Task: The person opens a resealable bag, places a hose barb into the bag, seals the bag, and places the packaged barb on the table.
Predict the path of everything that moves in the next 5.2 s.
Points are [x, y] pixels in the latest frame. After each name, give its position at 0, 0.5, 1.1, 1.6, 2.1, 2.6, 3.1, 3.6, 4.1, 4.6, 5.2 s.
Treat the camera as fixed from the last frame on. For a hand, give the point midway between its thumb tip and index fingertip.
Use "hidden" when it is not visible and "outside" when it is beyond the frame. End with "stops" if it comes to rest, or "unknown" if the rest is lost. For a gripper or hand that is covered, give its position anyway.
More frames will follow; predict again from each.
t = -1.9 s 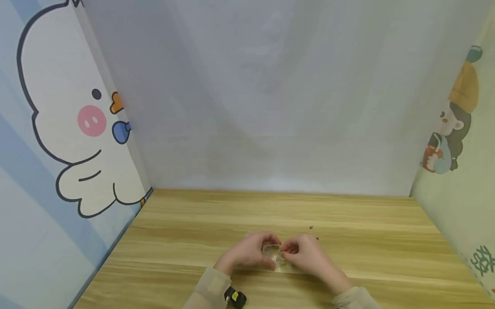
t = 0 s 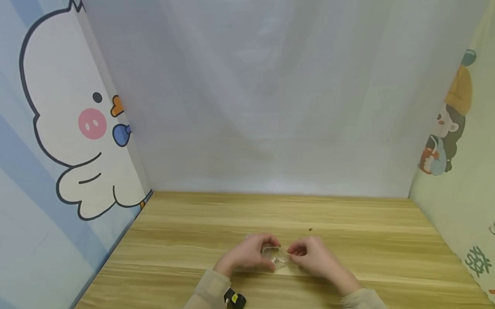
right hand: [283, 251] [294, 247] [307, 241] [312, 247] [312, 249] [313, 249] [314, 251] [317, 252] [318, 253] [318, 253] [312, 253]

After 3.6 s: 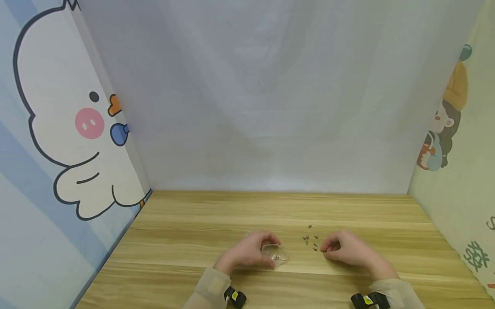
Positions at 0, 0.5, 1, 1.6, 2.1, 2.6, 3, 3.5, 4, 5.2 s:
small dark metal screw: [323, 252] [323, 252] [323, 252] [317, 253] [304, 254] [291, 254] [283, 252] [280, 251] [280, 251] hidden
right hand: [316, 249] [317, 250] [317, 250] [311, 251] [299, 251] [286, 250] [279, 250] [276, 248] [277, 248] [283, 249]

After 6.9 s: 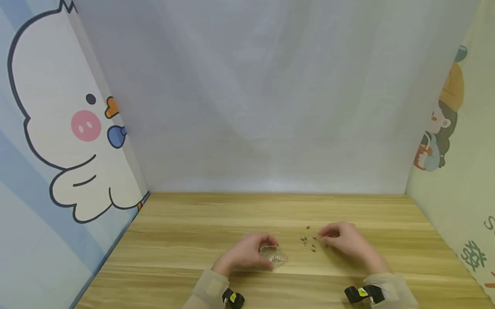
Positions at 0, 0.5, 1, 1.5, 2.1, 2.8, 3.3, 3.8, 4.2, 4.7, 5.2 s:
small dark metal screw: [314, 239] [314, 239] [314, 239] [313, 237] [313, 237] [315, 238] [312, 235] [301, 237] [294, 242] [289, 246] [282, 250]
right hand: [312, 233] [319, 231] [312, 233] [305, 234] [306, 235] [307, 234] [305, 233] [296, 234] [289, 239] [285, 243] [278, 248]

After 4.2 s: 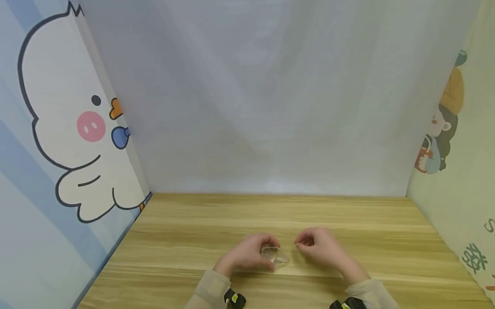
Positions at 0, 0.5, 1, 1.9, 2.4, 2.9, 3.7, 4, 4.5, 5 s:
small dark metal screw: [295, 243] [290, 247] [284, 251] [272, 254] stops
right hand: [291, 240] [286, 244] [280, 249] [276, 249] [276, 249] [277, 250] [294, 236] [300, 235] [304, 237] [306, 240]

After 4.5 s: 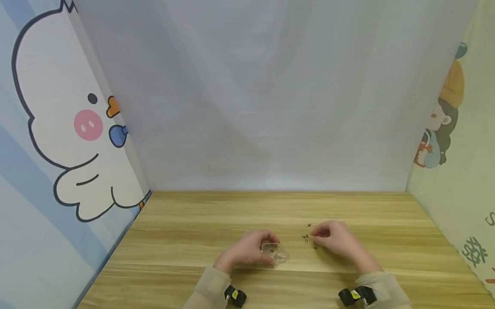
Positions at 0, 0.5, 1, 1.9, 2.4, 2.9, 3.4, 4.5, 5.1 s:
small dark metal screw: [314, 244] [314, 242] [314, 241] [313, 241] [314, 241] [314, 242] [314, 242] [293, 247] [281, 251]
right hand: [304, 234] [306, 236] [306, 237] [307, 238] [307, 238] [308, 239] [309, 240] [289, 244] [278, 249]

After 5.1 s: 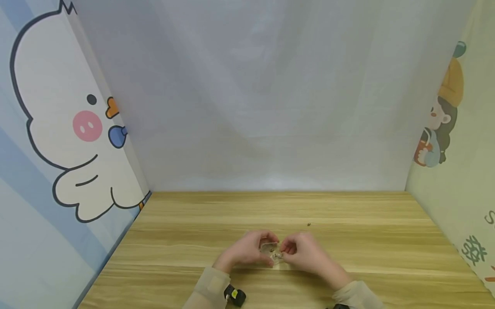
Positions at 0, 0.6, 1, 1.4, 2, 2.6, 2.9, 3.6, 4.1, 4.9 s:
right hand: [278, 249] [276, 246] [276, 247] [276, 246] [277, 247] [279, 246] [281, 243] [294, 234] [303, 238] [306, 244]

